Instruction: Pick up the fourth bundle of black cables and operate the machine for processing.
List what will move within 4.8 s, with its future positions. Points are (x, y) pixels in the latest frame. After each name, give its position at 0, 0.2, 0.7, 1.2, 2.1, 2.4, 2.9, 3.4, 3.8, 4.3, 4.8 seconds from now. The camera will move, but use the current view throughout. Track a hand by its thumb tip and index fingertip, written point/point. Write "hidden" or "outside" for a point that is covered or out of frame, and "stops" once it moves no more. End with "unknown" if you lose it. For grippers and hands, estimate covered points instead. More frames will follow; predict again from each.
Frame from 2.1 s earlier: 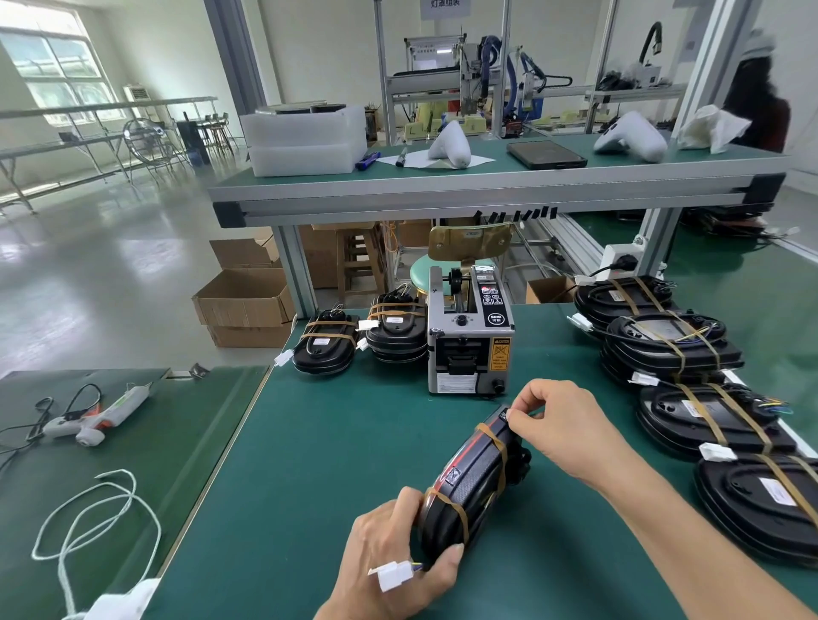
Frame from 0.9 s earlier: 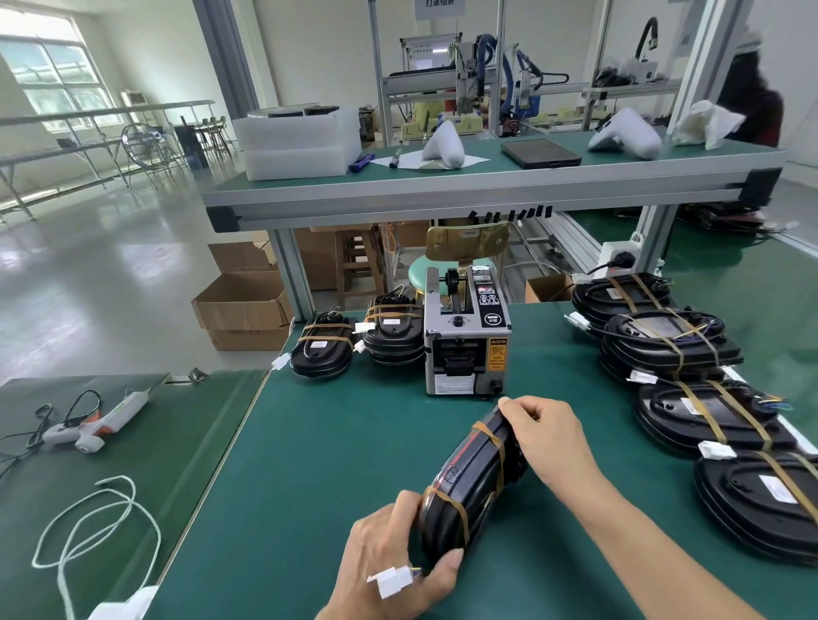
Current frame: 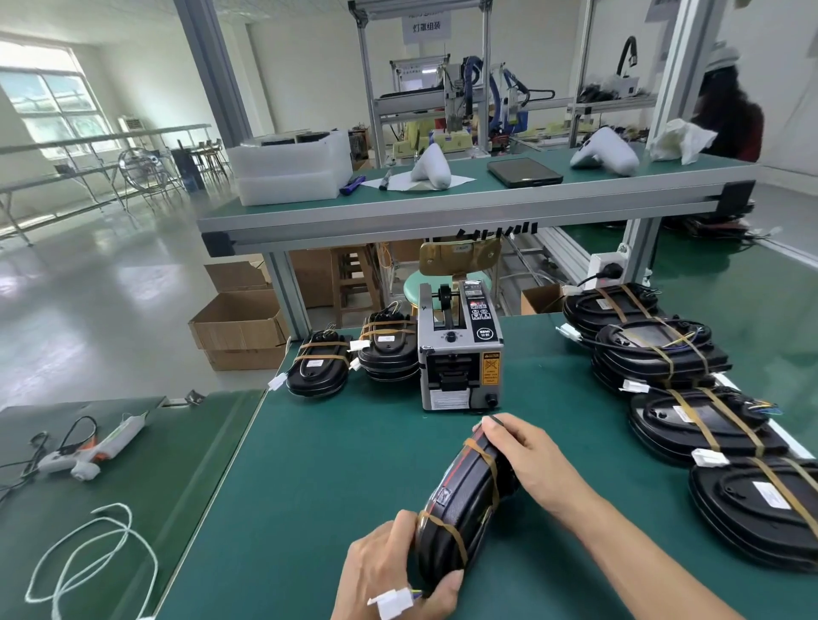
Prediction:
black banded lamp and cable bundle: (463, 504) (467, 492) (451, 508) (425, 515) (441, 495) stops
left hand: (462, 577)/(428, 544) (478, 587)/(445, 516) (475, 572)/(445, 484) (443, 577)/(438, 522) (463, 568)/(445, 523) (461, 565)/(443, 517) (459, 562)/(441, 525) (457, 553)/(440, 515) (457, 559)/(435, 523) (457, 559)/(434, 521) (456, 555)/(432, 528)
right hand: (484, 417)/(480, 444) (477, 404)/(483, 430) (420, 487)/(429, 464) (400, 541)/(394, 499) (463, 377)/(458, 377) (459, 373)/(461, 376) (459, 372)/(460, 374) (459, 383)/(459, 386) (433, 446)/(442, 451) (426, 453)/(434, 456) (427, 454)/(433, 461)

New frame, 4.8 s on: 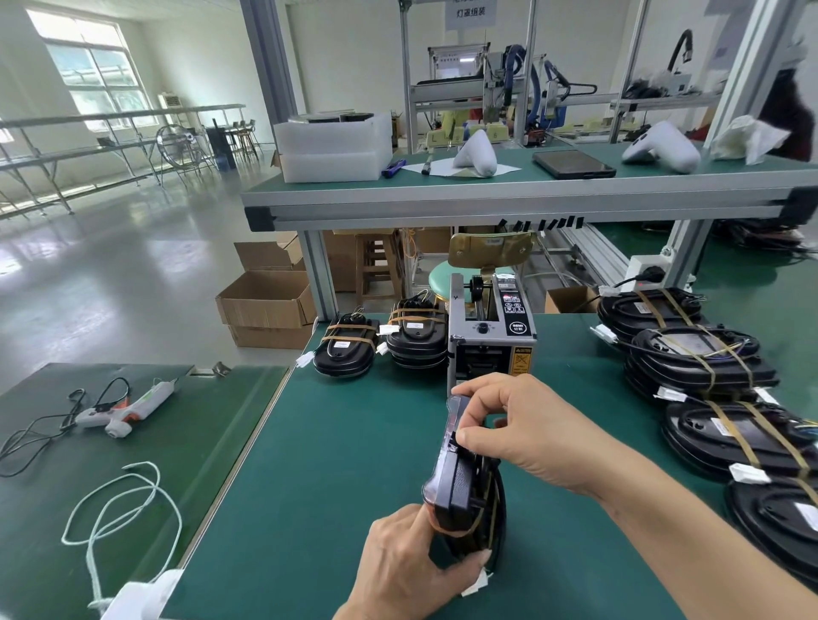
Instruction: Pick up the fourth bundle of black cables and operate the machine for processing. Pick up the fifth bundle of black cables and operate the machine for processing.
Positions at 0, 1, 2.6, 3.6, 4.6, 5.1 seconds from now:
left hand: (477, 544)/(455, 515) (477, 544)/(457, 513) (497, 546)/(472, 464) unknown
right hand: (460, 441)/(466, 447) (465, 435)/(472, 445) (457, 431)/(471, 385) unknown

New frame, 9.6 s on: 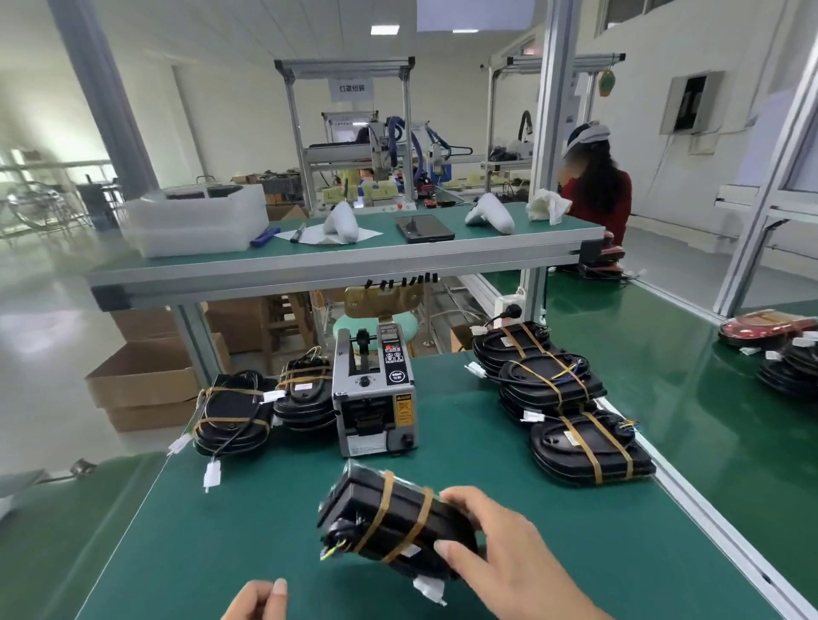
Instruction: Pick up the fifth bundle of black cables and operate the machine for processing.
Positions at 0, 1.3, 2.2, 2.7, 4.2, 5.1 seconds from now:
black banded lamp and cable bundle: (399, 522) (365, 550) (366, 546) (363, 552) stops
left hand: (290, 567)/(287, 613) (310, 565)/(321, 536) (332, 581)/(334, 541) (335, 576)/(334, 529) (342, 581)/(338, 543) (341, 580)/(338, 546)
right hand: (441, 545)/(439, 498) (406, 542)/(387, 494) (385, 426)/(378, 429) (373, 415)/(378, 418) (330, 560)/(330, 581) (322, 566)/(328, 584)

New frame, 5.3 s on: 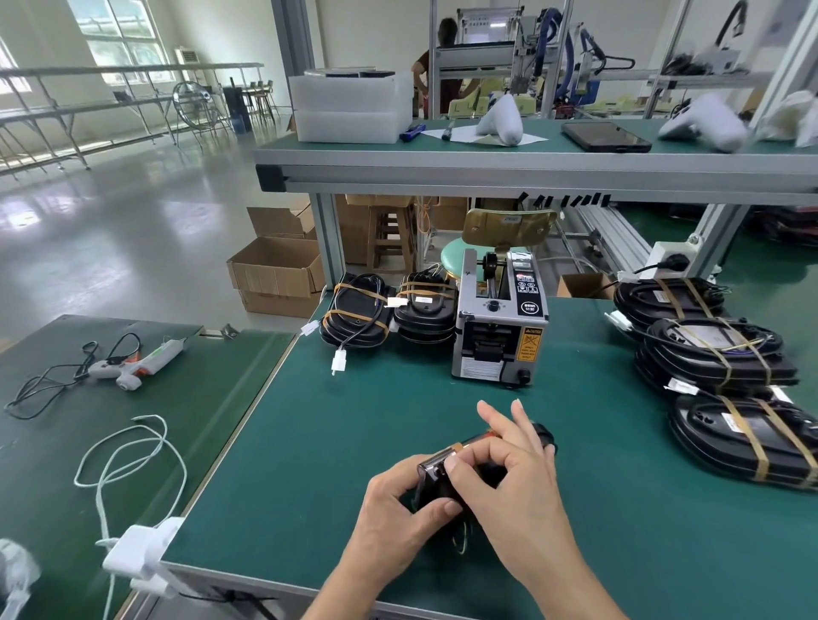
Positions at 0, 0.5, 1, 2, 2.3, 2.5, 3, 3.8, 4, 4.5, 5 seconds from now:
right hand: (448, 463)/(448, 467) (441, 470)/(449, 487) (445, 468)/(459, 464) (511, 373)/(504, 373) (511, 357)/(501, 356) (498, 345)/(498, 346) (495, 344)/(499, 345) (522, 427)/(522, 432) stops

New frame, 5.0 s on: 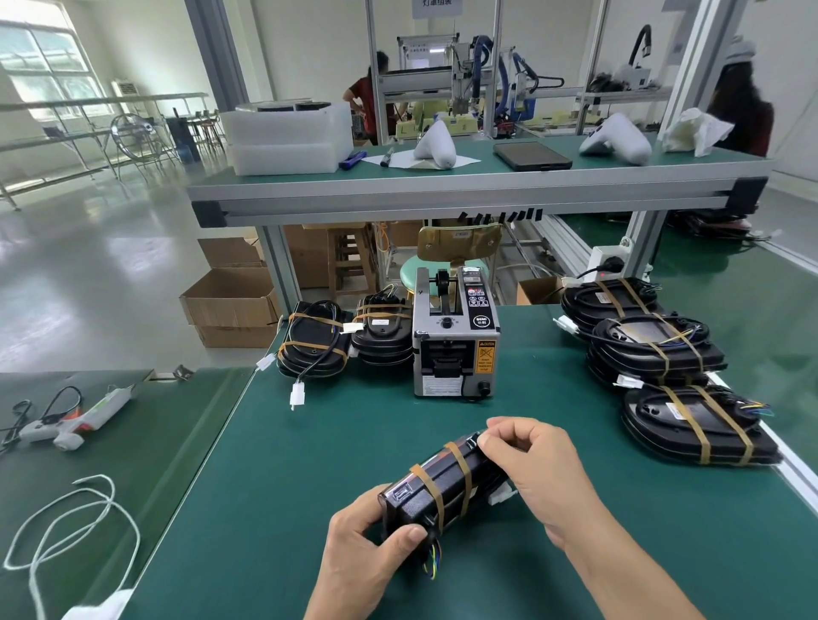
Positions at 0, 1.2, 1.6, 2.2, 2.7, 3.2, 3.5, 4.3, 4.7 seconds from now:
black banded lamp and cable bundle: (445, 484) (445, 482) (445, 482) (445, 483) (445, 480) (441, 461) (426, 471) (449, 484) (449, 484)
left hand: (423, 523)/(423, 488) (425, 519)/(424, 486) (425, 520)/(422, 487) (427, 521)/(425, 488) (423, 529)/(426, 492) (425, 524)/(416, 468) (426, 524)/(414, 474) (436, 529)/(417, 469) (440, 528)/(424, 473)
right hand: (480, 440)/(479, 444) (473, 437)/(474, 442) (471, 437)/(476, 441) (469, 431)/(477, 419) (498, 427)/(476, 434) (463, 403)/(480, 401) (401, 479)/(429, 430) (455, 362)/(454, 363) (450, 360)/(454, 362)

